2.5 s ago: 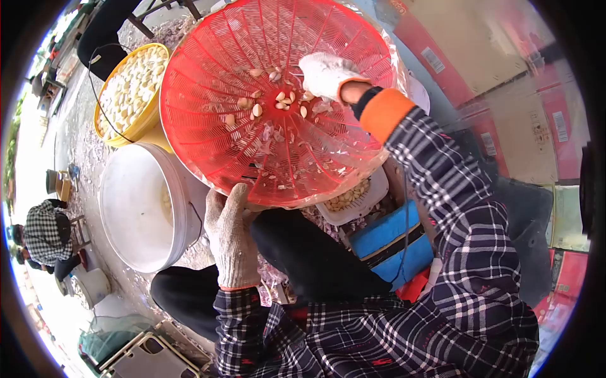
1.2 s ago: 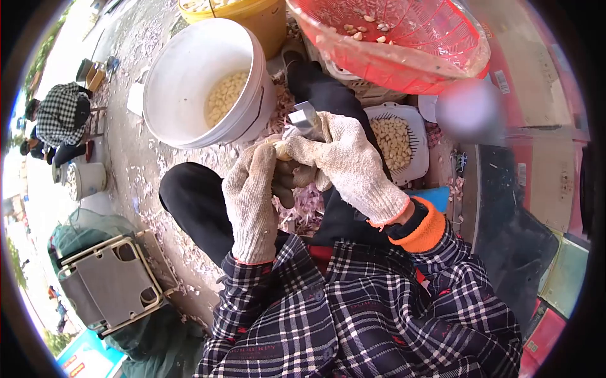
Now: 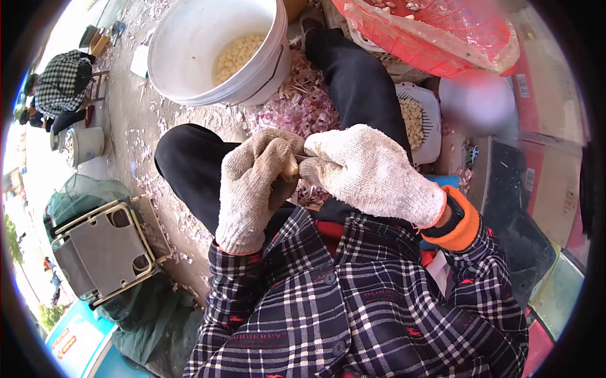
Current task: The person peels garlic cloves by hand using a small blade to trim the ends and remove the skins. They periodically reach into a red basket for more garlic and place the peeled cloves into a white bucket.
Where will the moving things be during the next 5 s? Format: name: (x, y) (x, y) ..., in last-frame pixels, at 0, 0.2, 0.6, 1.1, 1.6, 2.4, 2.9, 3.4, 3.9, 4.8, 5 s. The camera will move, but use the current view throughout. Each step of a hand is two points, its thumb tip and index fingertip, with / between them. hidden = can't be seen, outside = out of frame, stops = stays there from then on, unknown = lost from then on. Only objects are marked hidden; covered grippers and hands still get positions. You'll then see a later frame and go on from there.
small metal blade: (303, 158) (304, 150) (302, 158) (320, 142) (300, 164) (341, 138) (326, 147) (333, 146) (335, 149) (352, 55) (436, 21)
garlic clove: (293, 165) (290, 151) (282, 150) (280, 153) (291, 162) (290, 169) (304, 177) (304, 183) (298, 184) (220, 39) hidden
left hand: (282, 137)/(296, 140) (277, 129)/(297, 129) (256, 139)/(290, 133) (294, 159)/(290, 141) (289, 171)/(294, 140) (299, 182)/(301, 146) (289, 165)/(301, 158) (284, 175)/(304, 166) (279, 169)/(301, 160) (188, 62)/(203, 52) (222, 50)/(240, 43)
right hand: (306, 167)/(318, 158) (300, 155)/(307, 168) (304, 162)/(314, 182) (322, 146)/(328, 140) (316, 177)/(317, 160) (340, 148)/(342, 162) (311, 171)/(322, 172) (311, 172)/(315, 173) (315, 169)/(317, 177) (374, 88)/(377, 66) (443, 29)/(455, 9)

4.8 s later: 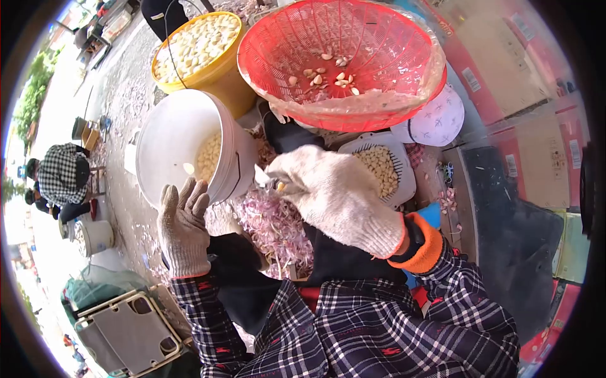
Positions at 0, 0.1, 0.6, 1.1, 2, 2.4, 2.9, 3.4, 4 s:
red plastic mesh basket: (341, 64) (341, 64) (356, 78) (350, 80) (332, 73) (331, 75) (331, 74) (327, 74) (326, 76)
small metal blade: (265, 177) (313, 122) (372, 181) (415, 59) hidden hidden hidden hidden (277, 101)
left hand: (171, 194)/(180, 180) (191, 183)/(203, 169) (271, 135)/(280, 131) (288, 146)/(287, 134) (291, 142)/(286, 133) (292, 143)/(287, 134) (293, 147)/(289, 138) stops
right hand: (287, 194)/(285, 176) (323, 122)/(325, 98) (372, 181)/(374, 174) (406, 75)/(417, 75) (313, 89)/(315, 85) (299, 90)/(307, 85) (290, 88)/(299, 85) (283, 106)/(289, 100) (274, 109)/(282, 107)

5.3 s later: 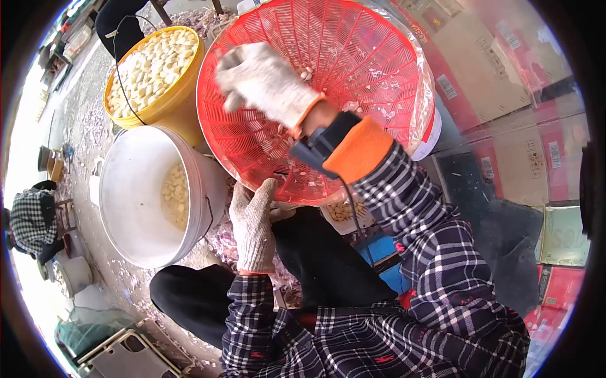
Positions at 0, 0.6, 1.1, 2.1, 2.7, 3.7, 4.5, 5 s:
red plastic mesh basket: (317, 99) (308, 94) (295, 91) (292, 95) (309, 97) stops
small metal blade: hidden hidden hidden (275, 59) (201, 153) (240, 226) (258, 276) (268, 241)
garlic clove: hidden hidden hidden hidden (214, 179) (223, 242) (248, 273) (261, 271)
left hand: (267, 180)/(266, 173) (275, 181)/(268, 173) (284, 180)/(272, 170) (279, 178)/(267, 170) (196, 190)/(219, 168) (213, 251)/(208, 231) (230, 270)/(233, 260) (247, 269)/(257, 254)
right hand: (218, 75)/(221, 79) (268, 103)/(268, 96) (273, 65)/(272, 59) (265, 73)/(265, 72) (213, 191)/(214, 181) (232, 246)/(241, 239) (255, 284)/(252, 268) (262, 254)/(264, 249)

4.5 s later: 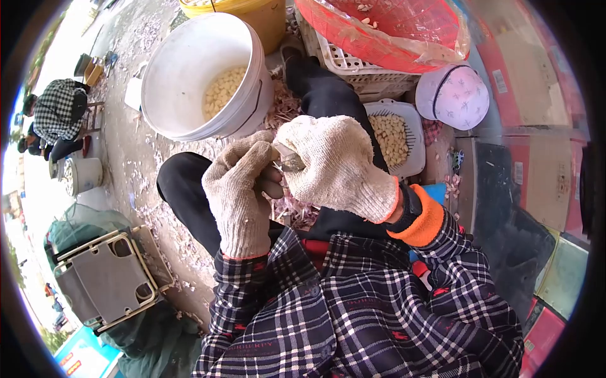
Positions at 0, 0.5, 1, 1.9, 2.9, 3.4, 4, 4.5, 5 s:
small metal blade: (287, 162) (310, 132) (322, 128) (306, 151) (303, 129) (315, 150) (293, 155) (281, 173) (281, 187)
garlic clove: (276, 157) (292, 158) (279, 152) hidden hidden hidden hidden hidden hidden
garlic clove: hidden hidden hidden hidden (287, 141) (295, 159) (266, 169) (266, 181) (271, 187)
left hand: (257, 143)/(264, 138) (277, 147)/(294, 138) (270, 143)/(278, 130) (279, 144)/(288, 150) (233, 123)/(234, 114) (299, 174)/(296, 145) (259, 175)/(266, 152) (258, 175)/(269, 172) (263, 170)/(271, 171)
right hand: (279, 170)/(283, 150) (298, 142)/(302, 141) (303, 136)/(301, 137) (289, 166)/(296, 163) (293, 144)/(287, 149) (307, 165)/(301, 178) (297, 170)/(300, 153) (289, 178)/(294, 170) (285, 187)/(299, 194)

